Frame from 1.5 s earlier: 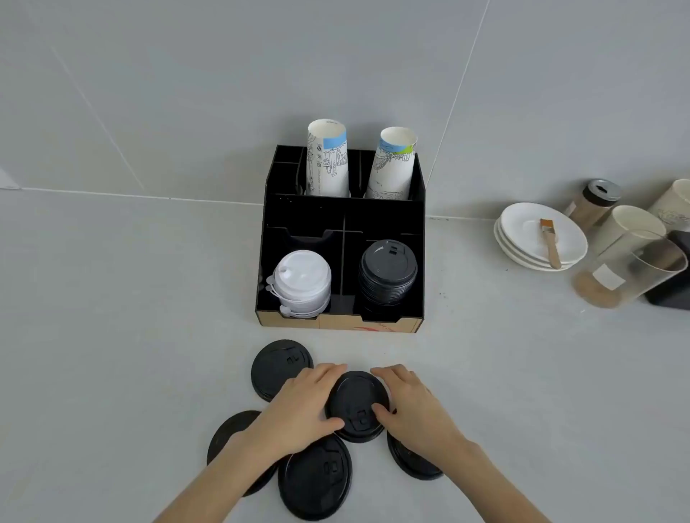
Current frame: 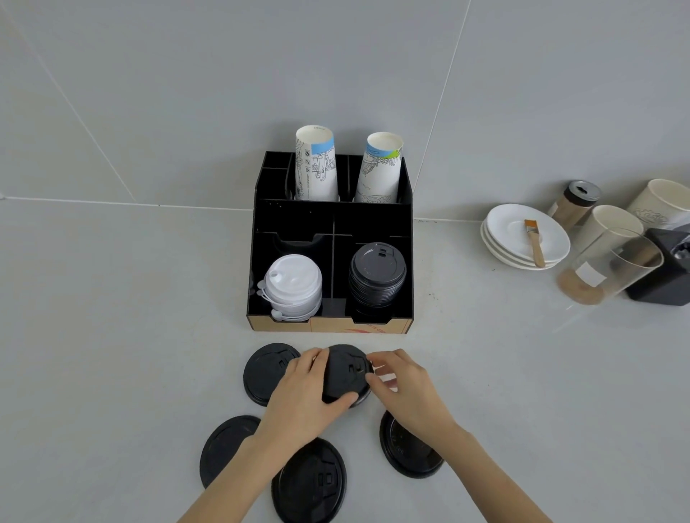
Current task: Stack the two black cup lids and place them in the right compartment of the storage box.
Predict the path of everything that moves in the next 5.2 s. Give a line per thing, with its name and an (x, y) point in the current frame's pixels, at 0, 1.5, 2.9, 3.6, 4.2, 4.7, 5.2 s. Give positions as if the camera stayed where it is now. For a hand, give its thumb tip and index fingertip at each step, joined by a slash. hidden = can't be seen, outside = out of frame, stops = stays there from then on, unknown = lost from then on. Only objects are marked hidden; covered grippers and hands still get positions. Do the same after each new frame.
black cup lid: (343, 374) (378, 260) (379, 263) (379, 263) (379, 263) (379, 263) hidden
black cup lid: (411, 445) (411, 445) (411, 445) (410, 434) (401, 388) (389, 313) (384, 265)
left hand: (357, 382)/(331, 333) (389, 275)/(362, 238) (401, 426)/(399, 365) (403, 451)/(406, 391) (403, 406)/(391, 343) (401, 336)/(370, 282) (394, 281)/(359, 243)
right hand: (368, 367)/(362, 348) (393, 247)/(383, 235) (439, 395)/(432, 365) (437, 426)/(426, 404) (424, 375)/(413, 351) (411, 303)/(400, 281) (404, 252)/(388, 234)

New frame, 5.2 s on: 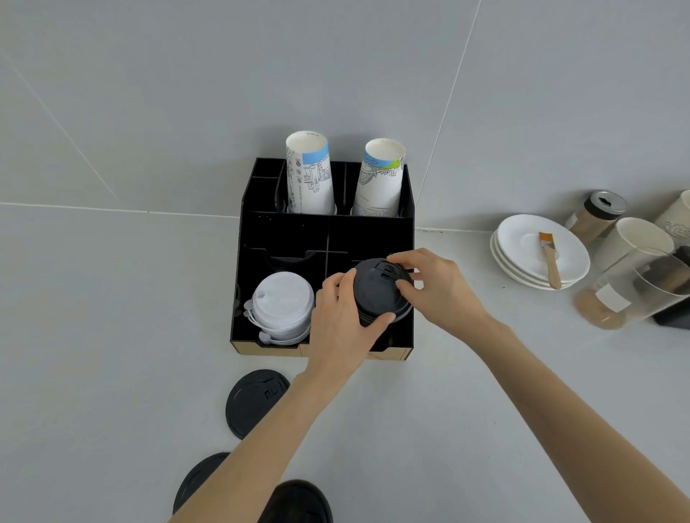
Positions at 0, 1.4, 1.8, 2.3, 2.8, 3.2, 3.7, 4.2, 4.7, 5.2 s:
black cup lid: (382, 286) (368, 281) (374, 282) (374, 282) (374, 282) (374, 282) (374, 282) (374, 282) hidden hidden
black cup lid: (257, 402) (257, 402) (257, 402) (253, 408) (260, 408) (279, 398) (330, 370) (370, 310) (378, 278) (378, 278)
left hand: (391, 310)/(353, 264) (333, 314)/(314, 276) (269, 361)/(258, 324) (251, 413)/(233, 369) (263, 425)/(242, 369) (279, 415)/(261, 359) (327, 390)/(308, 333) (367, 327)/(342, 277) (377, 299)/(354, 258) (378, 298)/(354, 260)
right hand: (402, 277)/(386, 256) (349, 292)/(342, 265) (299, 351)/(290, 329) (288, 408)/(287, 384) (285, 403)/(291, 380) (309, 386)/(309, 369) (363, 357)/(358, 339) (393, 295)/(393, 277) (396, 271)/(396, 256) (398, 270)/(394, 254)

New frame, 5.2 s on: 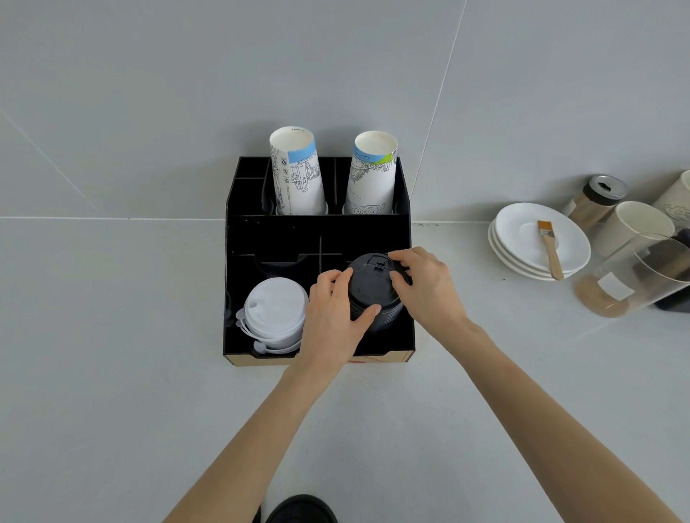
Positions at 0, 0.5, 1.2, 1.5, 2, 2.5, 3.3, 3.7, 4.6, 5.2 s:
black cup lid: (301, 512) (301, 512) (301, 512) (301, 512) (301, 512) outside (323, 433) (333, 408) (371, 308) (378, 277)
left hand: (376, 302)/(350, 263) (377, 303)/(352, 266) (333, 351)/(317, 308) (303, 429)/(289, 378) outside/(290, 466) outside (332, 476)/(293, 405) (330, 453)/(304, 385) (372, 329)/(340, 282) (381, 299)/(350, 258)
right hand: (396, 271)/(390, 253) (401, 277)/(390, 258) (378, 324)/(380, 288) (352, 404)/(351, 360) outside/(307, 482) outside/(305, 487) (338, 481)/(340, 426) (351, 448)/(353, 394) (389, 329)/(394, 290) (392, 300)/(400, 265)

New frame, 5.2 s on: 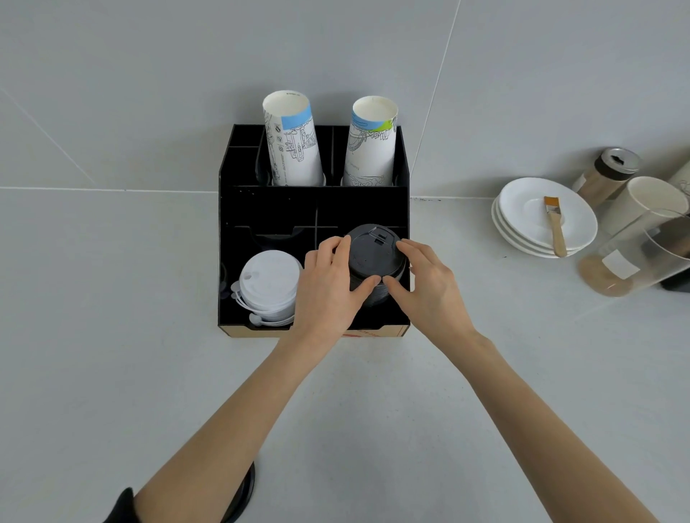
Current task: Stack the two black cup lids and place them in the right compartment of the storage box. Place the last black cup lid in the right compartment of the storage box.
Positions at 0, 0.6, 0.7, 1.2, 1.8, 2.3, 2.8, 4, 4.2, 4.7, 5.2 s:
black cup lid: (241, 492) (241, 492) (241, 492) (241, 492) (241, 492) (241, 492) (206, 497) (249, 454) (260, 439) (285, 378) (337, 307)
left hand: (376, 272)/(346, 230) (372, 281)/(342, 241) (371, 282)/(343, 242) (353, 284)/(331, 243) (260, 357)/(243, 312) (208, 469)/(185, 408) outside/(192, 441) (245, 506)/(238, 399) (262, 482)/(245, 387) (297, 390)/(268, 341) (335, 329)/(309, 272)
right hand: (387, 273)/(397, 239) (384, 281)/(394, 247) (383, 282)/(393, 246) (372, 286)/(383, 245) (302, 361)/(303, 315) (238, 460)/(233, 405) (227, 485)/(221, 438) (270, 429)/(255, 399) (281, 420)/(268, 391) (314, 396)/(304, 360) (367, 312)/(369, 278)

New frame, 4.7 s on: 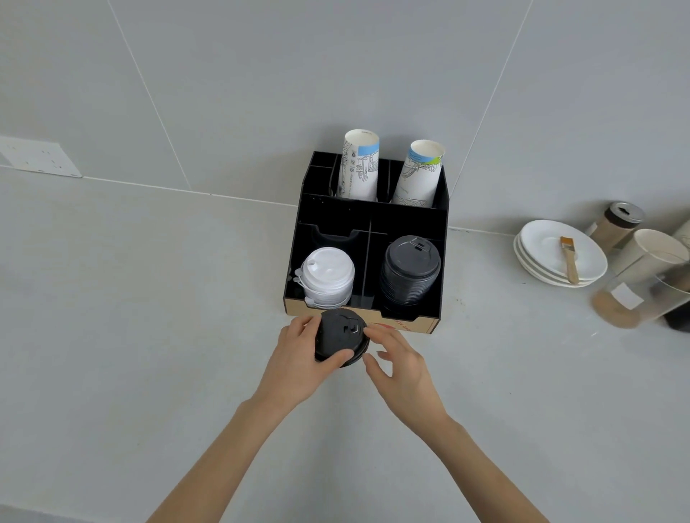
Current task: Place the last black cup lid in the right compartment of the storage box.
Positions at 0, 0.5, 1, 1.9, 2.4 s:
black cup lid: (341, 336) (388, 285) (413, 252) stops
left hand: (351, 345)/(329, 308) (387, 299)/(370, 256) (409, 272)/(393, 233) (406, 284)/(396, 249) (400, 266)/(395, 236)
right hand: (364, 351)/(358, 323) (414, 289)/(416, 265) (433, 252)/(434, 233) (428, 257)/(428, 236) (426, 254)/(429, 230)

